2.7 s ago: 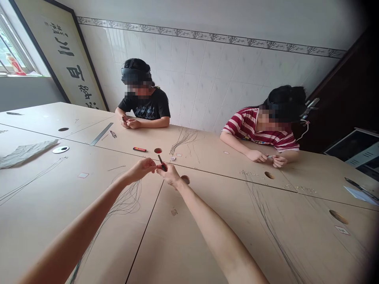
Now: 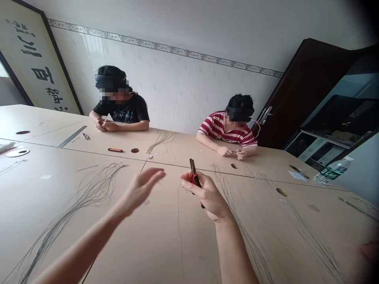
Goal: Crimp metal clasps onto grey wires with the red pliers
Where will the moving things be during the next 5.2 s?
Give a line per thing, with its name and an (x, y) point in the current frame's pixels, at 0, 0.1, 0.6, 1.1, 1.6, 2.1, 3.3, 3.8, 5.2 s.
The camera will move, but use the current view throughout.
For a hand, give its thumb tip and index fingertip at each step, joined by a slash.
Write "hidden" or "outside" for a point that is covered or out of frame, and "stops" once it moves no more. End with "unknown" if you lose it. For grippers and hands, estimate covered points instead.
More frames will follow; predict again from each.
red and black pliers: (195, 177) (195, 172) (198, 165) (196, 170) (187, 175) (186, 177) (202, 167) (196, 172) (196, 173)
grey wire with metal clasp: (179, 217) (178, 209) (165, 192) (164, 192) (163, 190) (164, 190) (163, 195) (164, 196) (164, 198)
left hand: (160, 171)/(163, 171) (183, 178)/(188, 176) (186, 166)/(183, 173) (183, 156)/(178, 166) (184, 159)/(180, 170) (184, 158)/(180, 168) (185, 162)/(177, 174) (185, 163)/(177, 174) (183, 165)/(179, 174)
right hand: (182, 182)/(181, 180) (183, 175)/(183, 174) (186, 166)/(186, 165) (189, 162)/(187, 168) (183, 166)/(179, 172) (181, 169)/(178, 173) (191, 163)/(189, 171) (186, 169)/(187, 173) (190, 170)/(191, 176)

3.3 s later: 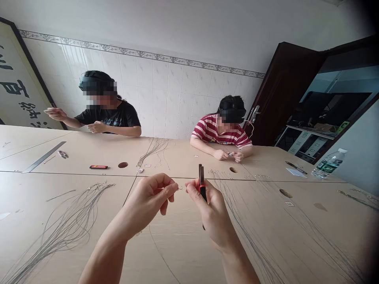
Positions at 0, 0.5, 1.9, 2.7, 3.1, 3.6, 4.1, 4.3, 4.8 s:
red and black pliers: (203, 186) (196, 194) (195, 196) (206, 188) (203, 190) stops
left hand: (180, 183)/(171, 200) (180, 184)/(171, 200) (178, 188)/(174, 199) (183, 183)/(178, 197) (183, 181)/(177, 199) (184, 183)/(176, 198) (182, 187)/(181, 197) stops
right hand: (188, 184)/(187, 193) (182, 192)/(184, 197) (187, 193)/(189, 201) (191, 186)/(189, 195) (190, 186)/(192, 200) stops

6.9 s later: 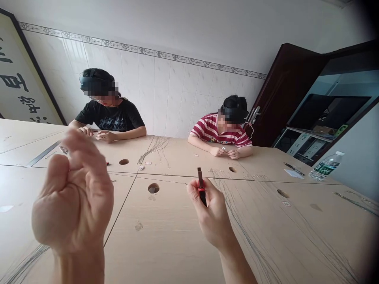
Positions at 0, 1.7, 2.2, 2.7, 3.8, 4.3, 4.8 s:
red and black pliers: (201, 189) (199, 188) (183, 200) (197, 192) (196, 192) (203, 191) (195, 192)
grey wire with metal clasp: (163, 181) (162, 188) (159, 193) (181, 188) (182, 191) (178, 183) (182, 185)
right hand: (190, 185)/(191, 195) (190, 185)/(191, 194) (174, 198)/(177, 207) (187, 188)/(188, 195) (186, 189)/(188, 196) (190, 186)/(192, 193) (186, 187)/(188, 194)

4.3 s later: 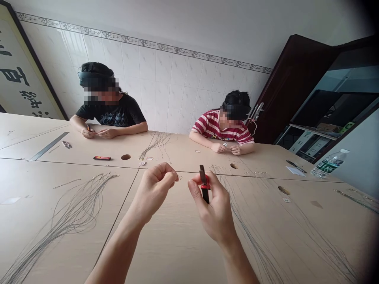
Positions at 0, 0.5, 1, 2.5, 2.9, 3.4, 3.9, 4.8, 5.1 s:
red and black pliers: (204, 185) (197, 186) (201, 185) (180, 184) (179, 182) (179, 182) (184, 180) (188, 179) (189, 179)
grey wire with metal clasp: (179, 177) (184, 179) (187, 182) (172, 169) (171, 167) (172, 168) (178, 172) (183, 172) (183, 172)
left hand: (173, 175)/(171, 184) (180, 180)/(178, 188) (186, 182)/(181, 190) (171, 172)/(170, 178) (170, 173)/(168, 180) (171, 172)/(170, 180) (175, 174)/(178, 181) (181, 171)/(182, 179) (181, 173)/(181, 180)
right hand: (191, 181)/(194, 187) (188, 182)/(189, 189) (191, 181)/(193, 190) (179, 199)/(177, 187) (179, 197)/(179, 190) (181, 196)/(178, 191) (183, 195)/(180, 189) (189, 192)/(186, 186) (190, 191)/(187, 187)

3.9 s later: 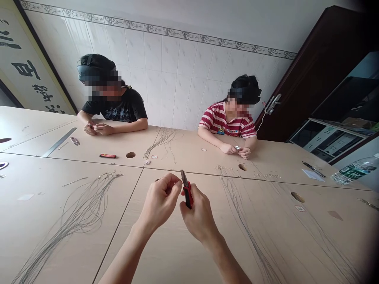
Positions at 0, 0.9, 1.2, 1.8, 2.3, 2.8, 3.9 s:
red and black pliers: (187, 189) (192, 186) (193, 186) (193, 186) (193, 185) (204, 186) (204, 189)
grey wire with metal clasp: (181, 181) (186, 181) (186, 181) (186, 181) (185, 180) (186, 179) (188, 184)
left hand: (178, 183)/(181, 191) (184, 181)/(185, 189) (184, 182)/(184, 189) (185, 182)/(184, 189) (184, 180)/(184, 184) (183, 180)/(182, 187) (186, 183)/(187, 187)
right hand: (186, 204)/(183, 198) (193, 201)/(189, 194) (193, 199)/(191, 195) (194, 199)/(192, 194) (193, 198)/(192, 193) (191, 182)/(193, 190) (190, 186)/(192, 194)

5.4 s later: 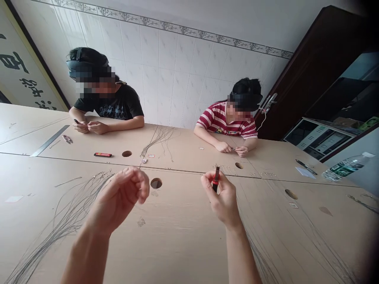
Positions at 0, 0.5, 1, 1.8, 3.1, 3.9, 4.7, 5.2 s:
red and black pliers: (216, 181) (230, 179) (213, 189) (205, 196) (211, 199) (210, 196) (209, 196) (220, 182)
grey wire with metal clasp: (178, 173) (178, 189) (178, 207) (177, 188) (179, 185) (193, 189) (193, 189) (190, 183)
right hand: (204, 178)/(206, 184) (216, 174)/(218, 181) (201, 186)/(205, 194) (194, 192)/(200, 200) (199, 194)/(202, 199) (198, 191)/(201, 197) (198, 191)/(201, 197) (215, 175)/(206, 175)

